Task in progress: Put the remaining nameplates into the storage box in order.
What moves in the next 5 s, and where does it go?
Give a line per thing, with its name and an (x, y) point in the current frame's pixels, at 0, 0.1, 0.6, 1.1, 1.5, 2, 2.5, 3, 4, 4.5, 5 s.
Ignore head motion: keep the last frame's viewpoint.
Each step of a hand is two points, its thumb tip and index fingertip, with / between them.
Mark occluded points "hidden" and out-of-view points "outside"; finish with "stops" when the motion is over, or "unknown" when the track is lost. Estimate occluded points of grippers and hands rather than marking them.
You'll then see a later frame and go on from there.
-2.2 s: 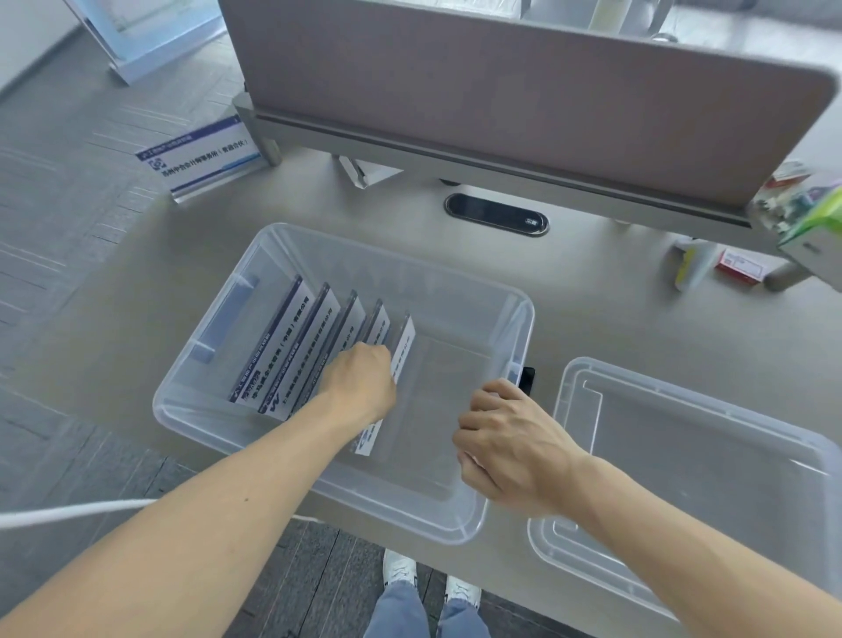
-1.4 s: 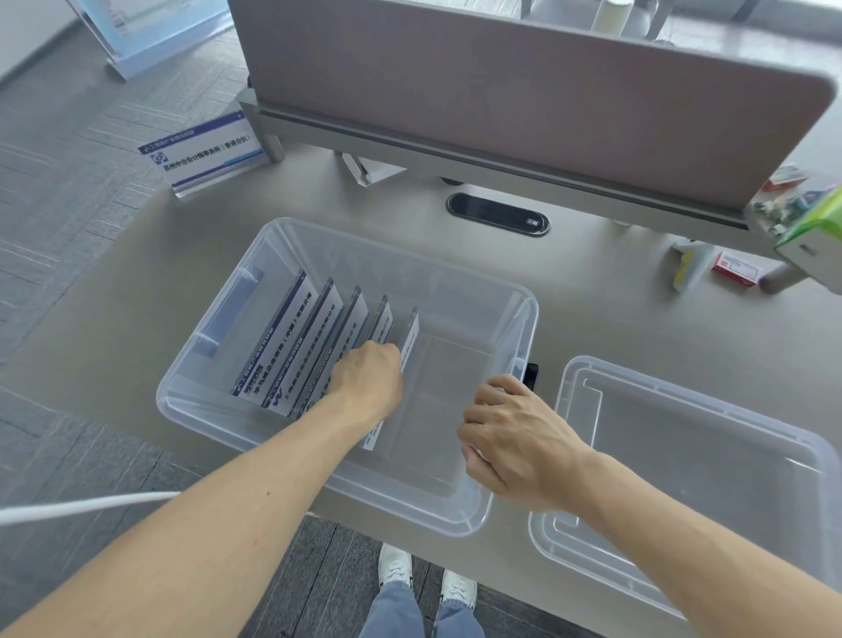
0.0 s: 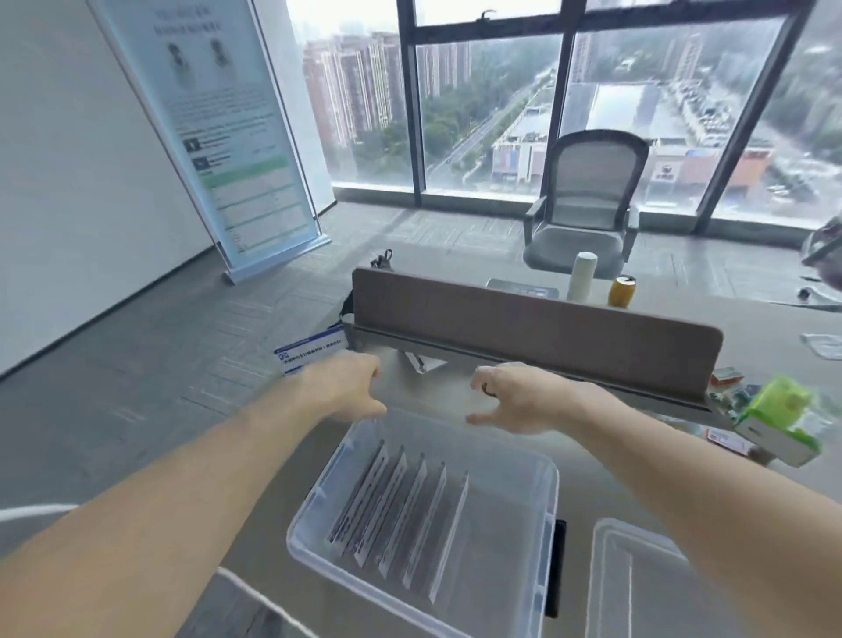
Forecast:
white and purple acrylic nameplate: (312, 349) (312, 349) (312, 349) (312, 349) (312, 349) (311, 349) (306, 364) (306, 354) (352, 347) (421, 432) (470, 524)
left hand: (384, 406)/(375, 373) (359, 384)/(350, 351) (200, 336)/(204, 300) (177, 320)/(179, 296) (234, 336)/(234, 323) (282, 352)/(283, 343) (276, 358)/(274, 357) (277, 347)/(274, 344) (328, 334)/(329, 335) (417, 420)/(409, 421) (459, 499)/(461, 492)
right hand: (465, 418)/(474, 388) (446, 383)/(458, 359) (290, 324)/(315, 306) (269, 299)/(284, 285) (283, 319)/(294, 313) (317, 340)/(317, 323) (328, 347)/(327, 346) (325, 346)/(321, 345) (371, 341)/(372, 350) (496, 483)/(509, 455) (525, 599)/(536, 580)

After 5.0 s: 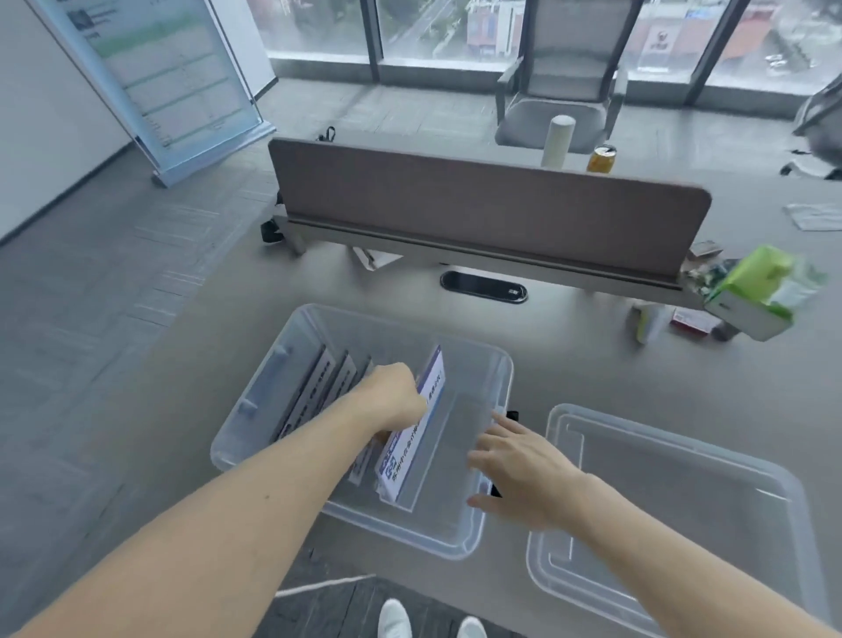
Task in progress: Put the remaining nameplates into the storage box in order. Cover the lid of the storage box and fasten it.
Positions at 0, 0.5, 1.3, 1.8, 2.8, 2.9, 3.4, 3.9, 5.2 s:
white and purple acrylic nameplate: (413, 428) (432, 442) stops
clear plastic storage box lid: (678, 524) (678, 524) (678, 524) (678, 524) (678, 524) (678, 524) (678, 524) (669, 532) (544, 254)
left hand: (399, 403)/(398, 396) (423, 437)/(417, 444) (413, 436)/(416, 442) (432, 425)/(413, 427) (728, 345)/(672, 272) (737, 368)/(682, 293) (706, 475)/(664, 421) (596, 487)/(565, 437) (305, 193)/(304, 180)
right hand: (469, 495)/(483, 475) (450, 494)/(484, 490) (453, 491)/(482, 491) (455, 495)/(479, 491) outside outside outside (785, 581)/(786, 533) (826, 238)/(813, 218)

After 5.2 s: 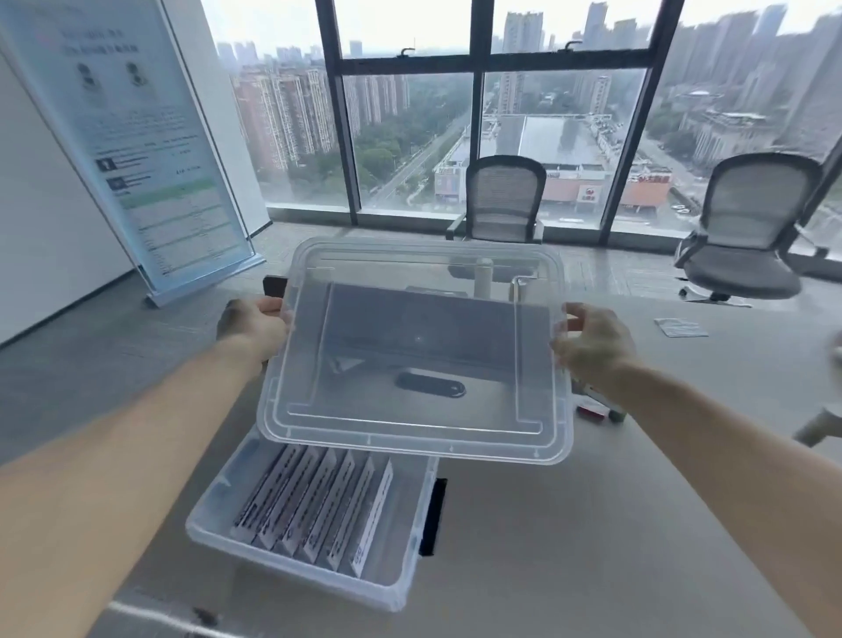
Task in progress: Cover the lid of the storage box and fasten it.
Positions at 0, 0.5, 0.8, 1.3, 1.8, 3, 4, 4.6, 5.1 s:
clear plastic storage box lid: (421, 346) (333, 324) (329, 328) (315, 340) (320, 373) (319, 476) (323, 483) (318, 481) (317, 480)
left hand: (286, 314)/(287, 307) (225, 305)/(231, 289) (232, 309)/(231, 304) (231, 317)/(228, 321) (225, 343)/(234, 348) (240, 445)/(243, 435) (247, 448)/(238, 445) (232, 455)/(225, 460) (233, 453)/(231, 461)
right hand: (557, 335)/(549, 325) (448, 310)/(451, 310) (434, 317)/(442, 318) (422, 344)/(426, 344) (436, 367)/(437, 376) (409, 497)/(422, 495) (409, 496)/(446, 495) (406, 500)/(422, 501) (405, 513)/(411, 512)

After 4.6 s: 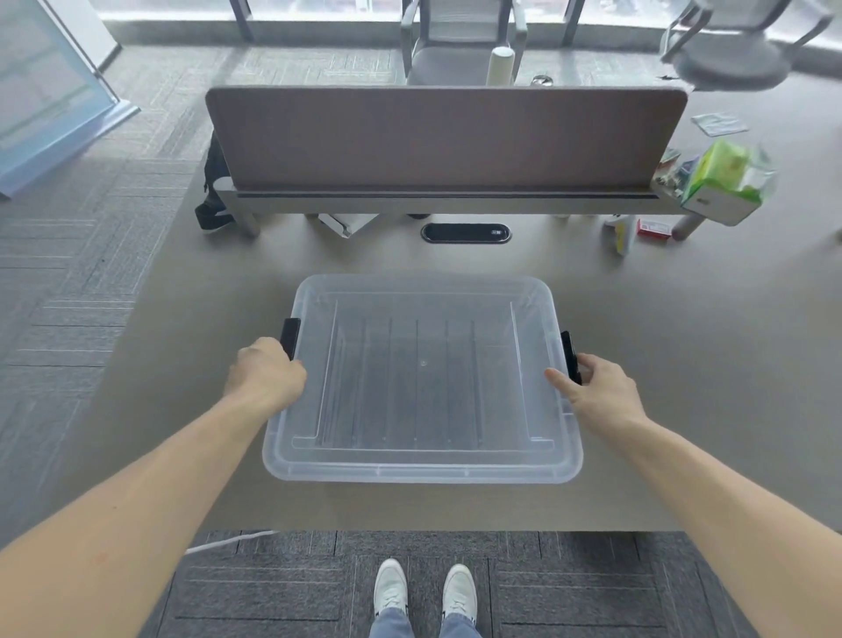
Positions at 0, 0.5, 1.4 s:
left hand: (287, 366)/(279, 374) (288, 363)/(288, 374) (422, 357)/(419, 305)
right hand: (550, 369)/(561, 366) (557, 385)/(562, 382) (432, 375)/(426, 315)

